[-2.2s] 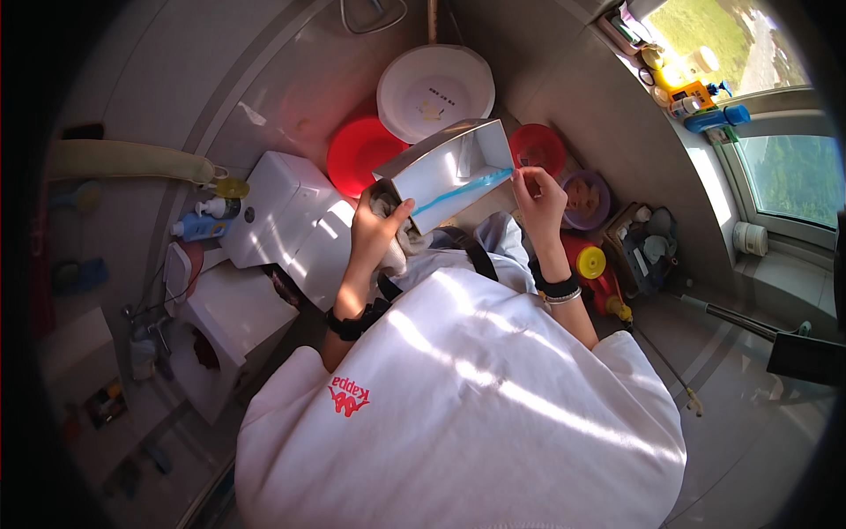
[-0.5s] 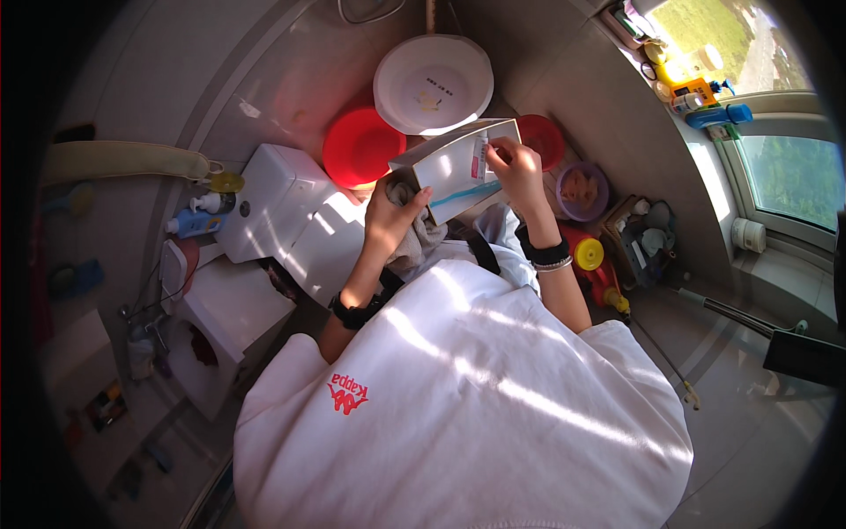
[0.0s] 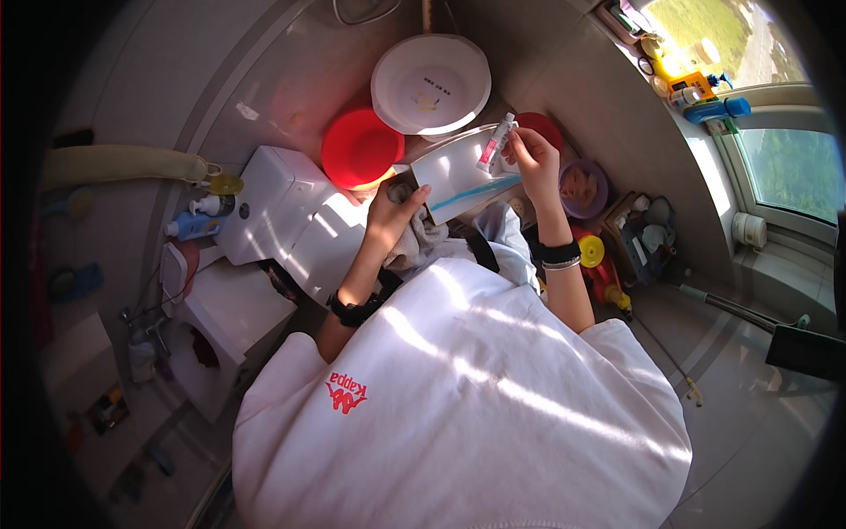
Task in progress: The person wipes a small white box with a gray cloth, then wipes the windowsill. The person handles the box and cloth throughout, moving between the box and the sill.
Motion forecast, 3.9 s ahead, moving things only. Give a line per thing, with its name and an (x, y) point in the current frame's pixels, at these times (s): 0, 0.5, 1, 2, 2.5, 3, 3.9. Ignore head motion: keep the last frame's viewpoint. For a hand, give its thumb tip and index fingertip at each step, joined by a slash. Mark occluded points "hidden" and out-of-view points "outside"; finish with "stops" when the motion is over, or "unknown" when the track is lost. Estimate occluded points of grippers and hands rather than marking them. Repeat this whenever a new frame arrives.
small open cardboard box: (460, 173) (465, 169) (474, 160) (579, 133) (608, 134) (624, 125) (677, 165)
gray cloth: (415, 238) (415, 236) (426, 229) (521, 173) (562, 172) (583, 171) (639, 113)
small white and pink tube: (494, 145) (523, 151) (547, 158) (676, 155) (673, 140) (694, 140) (694, 140)
blue toothbrush: (473, 192) (474, 193) (483, 186) (586, 157) (613, 156) (631, 150) (690, 179)
left hand: (426, 190)/(411, 178) (425, 185)/(423, 175) (426, 174)/(426, 173) (538, 125)/(525, 120) (576, 125)/(561, 122) (591, 119)/(581, 128) (625, 84)/(627, 83)
right hand: (510, 135)/(503, 133) (533, 134)/(520, 132) (557, 147)/(545, 143) (683, 157)/(678, 159) (681, 141)/(677, 144) (683, 157)/(671, 151) (705, 182)/(677, 168)

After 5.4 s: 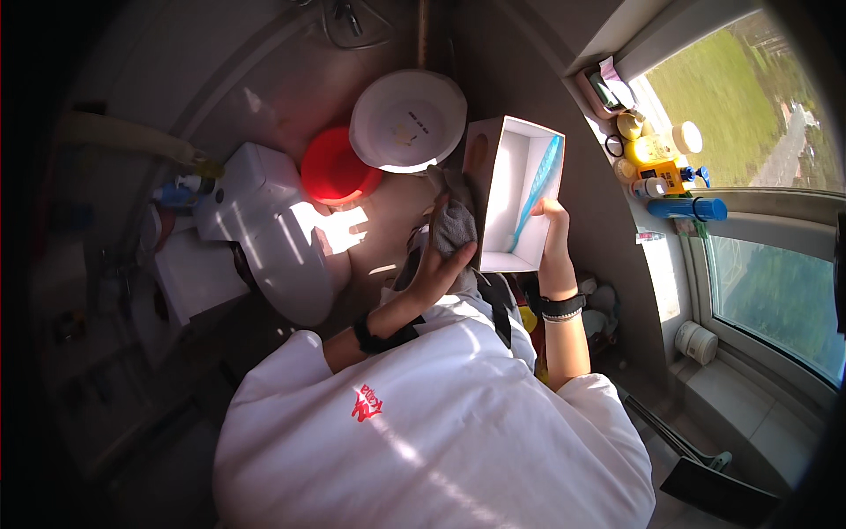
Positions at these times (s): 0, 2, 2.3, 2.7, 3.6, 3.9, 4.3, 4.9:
small open cardboard box: (516, 193) (321, 196) (319, 188) (336, 246) (426, 187) (426, 247) (403, 251) (421, 248)
gray cloth: (452, 222) (281, 254) (302, 275) (256, 179) (285, 229) (279, 222) (343, 198) (332, 209)
left hand: (472, 245)/(443, 194) (272, 209)/(291, 191) (275, 219)/(302, 201) (239, 181)/(274, 153) (329, 343)/(291, 263) (294, 262)/(292, 177) (326, 128)/(356, 124) (309, 179)/(352, 169)
right hand: (542, 202)/(531, 205) (324, 195)/(333, 189) (329, 189)/(329, 190) (346, 259)/(344, 259) (406, 235)/(402, 229) (405, 243)/(402, 236) (406, 267)/(402, 259) (425, 272)/(422, 262)

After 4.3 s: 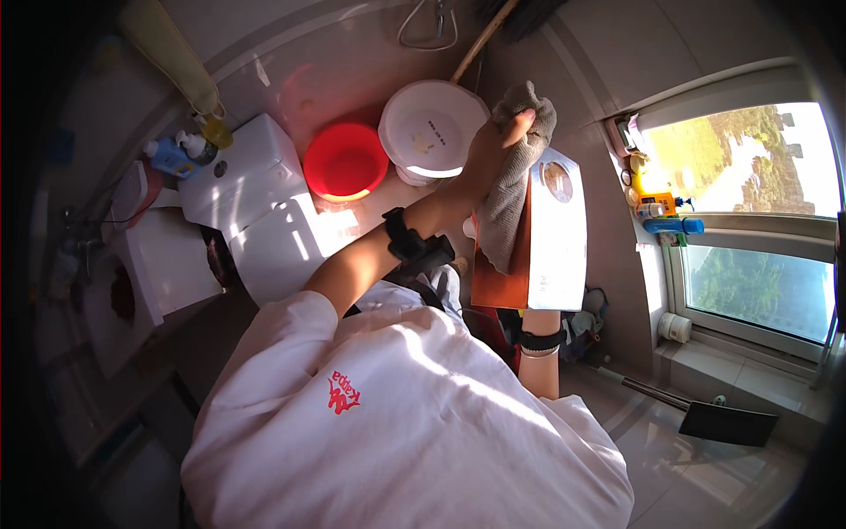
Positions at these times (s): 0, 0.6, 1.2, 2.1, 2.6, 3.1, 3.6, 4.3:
small open cardboard box: (535, 235) (551, 234) (586, 220) (515, 252) (492, 273) (496, 269) (512, 274) (530, 275)
gray cloth: (512, 179) (504, 185) (529, 240) (500, 182) (526, 202) (521, 194) (501, 182) (543, 224)
blue toothbrush: hidden hidden hidden (543, 250) (538, 252) (525, 261) (545, 276) (564, 270)
left hand: (532, 116)/(538, 122) (495, 151)/(530, 156) (526, 245)/(528, 233) (520, 171)/(517, 159) (513, 230)/(528, 180) (530, 195)/(527, 184) (497, 148)/(517, 165) (530, 262)/(541, 216)
right hand: (539, 249)/(530, 243) (556, 253)/(547, 246) (580, 221)/(571, 212) (526, 252)/(535, 248) (519, 251)/(532, 243) (513, 270)/(523, 263) (535, 279)/(542, 275) (548, 276)/(555, 277)

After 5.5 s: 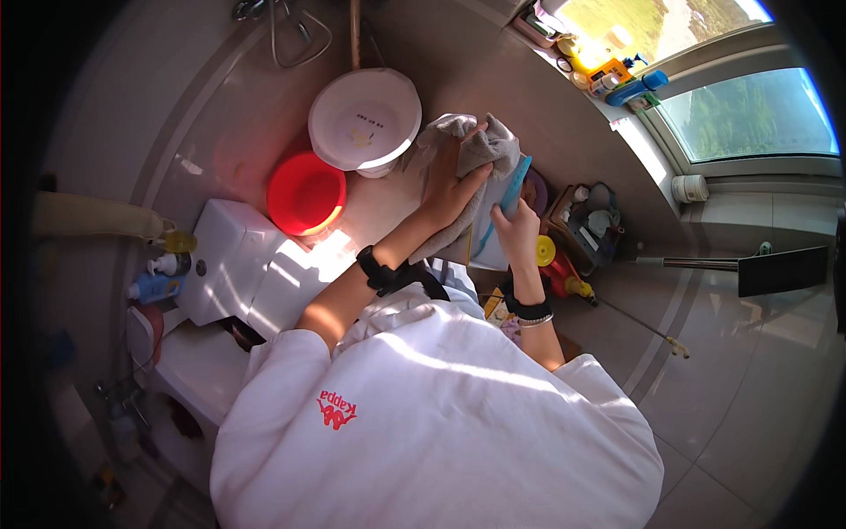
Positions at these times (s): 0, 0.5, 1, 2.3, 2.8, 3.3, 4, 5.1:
small open cardboard box: (486, 218) (484, 224) (523, 203) (488, 181) (480, 201) (475, 237) (503, 217) (503, 212)
gray cloth: (476, 156) (460, 164) (482, 180) (427, 180) (418, 178) (429, 183) (451, 164) (433, 162)
blue toothbrush: (508, 198) (513, 214) (542, 194) (505, 194) (497, 217) (480, 259) (499, 246) (496, 240)
left hand: (486, 169)/(485, 131) (458, 132)/(466, 136) (507, 247)/(487, 179) (443, 213)/(430, 179) (415, 210)/(417, 177) (422, 210)/(422, 177) (459, 195)/(441, 161) (416, 190)/(426, 172)
right hand: (494, 206)/(503, 204) (500, 220)/(506, 220) (529, 199)/(534, 199) (516, 192)/(518, 182) (565, 197)/(545, 171) (535, 219)/(521, 186) (555, 219)/(541, 208) (560, 230)/(556, 180)

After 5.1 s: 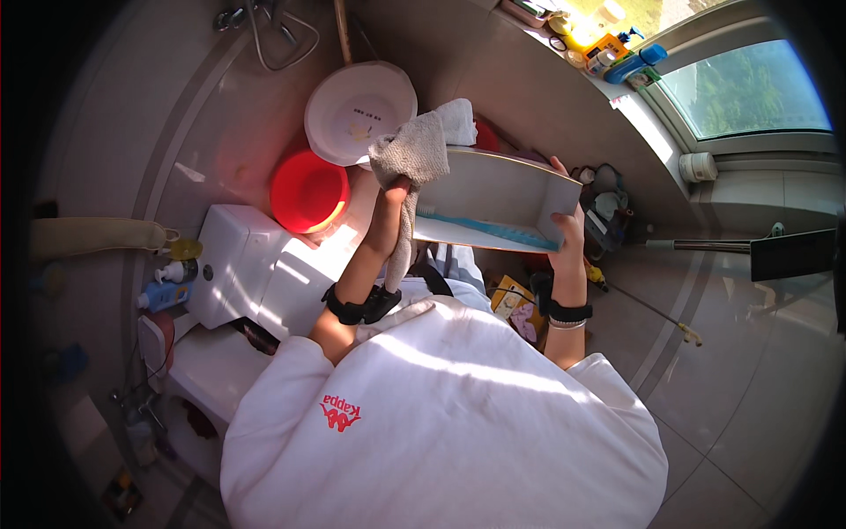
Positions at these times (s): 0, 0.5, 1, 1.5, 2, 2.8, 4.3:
small open cardboard box: (494, 200) (483, 227) (489, 233) (503, 227) (490, 243) (509, 238) (477, 259)
gray cloth: (418, 153) (397, 158) (400, 177) (453, 188) (479, 185) (398, 159) (473, 183)
blue toothbrush: (489, 229) (484, 256) (489, 260) (504, 245) (502, 254) (521, 262) (496, 274)
left hand: (401, 183)/(412, 164) (378, 170)/(395, 153) (389, 172)/(403, 156) (451, 198)/(449, 167) (492, 196)/(486, 163) (370, 133)/(401, 133) (458, 189)/(468, 181)
right hand: (555, 216)/(550, 163) (552, 243)/(552, 172) (561, 232)/(544, 173) (562, 213)/(541, 156) (541, 224)/(518, 164) (585, 223)/(556, 159) (540, 233)/(526, 163)

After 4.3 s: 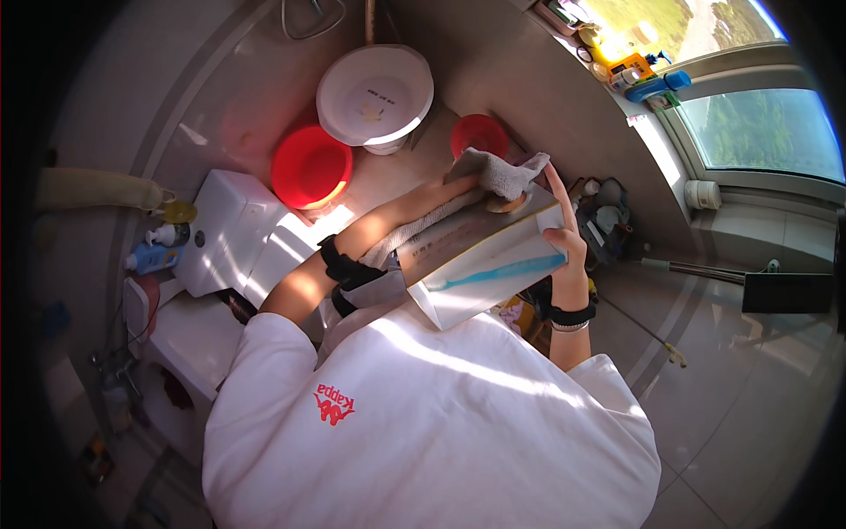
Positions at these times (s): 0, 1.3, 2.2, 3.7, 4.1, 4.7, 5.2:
small open cardboard box: (485, 255) (501, 256) (542, 236) (481, 215) (489, 206) (470, 227) (481, 205)
gray cloth: (489, 179) (487, 203) (486, 224) (479, 172) (459, 178) (466, 169) (448, 182)
blue toothbrush: (502, 272) (510, 266) (549, 261) (483, 230) (494, 228) (479, 244) (490, 228)
left hand: (475, 183)/(484, 176) (462, 230)/(482, 191) (454, 273)/(476, 233) (461, 187)/(497, 156) (438, 192)/(460, 163) (465, 198)/(495, 164) (428, 194)/(450, 168)
right hand: (552, 238)/(544, 167) (569, 234)/(555, 164) (576, 237)/(586, 157) (520, 202)/(523, 155) (538, 201)/(540, 162) (493, 203)/(496, 169) (523, 197)/(528, 158)

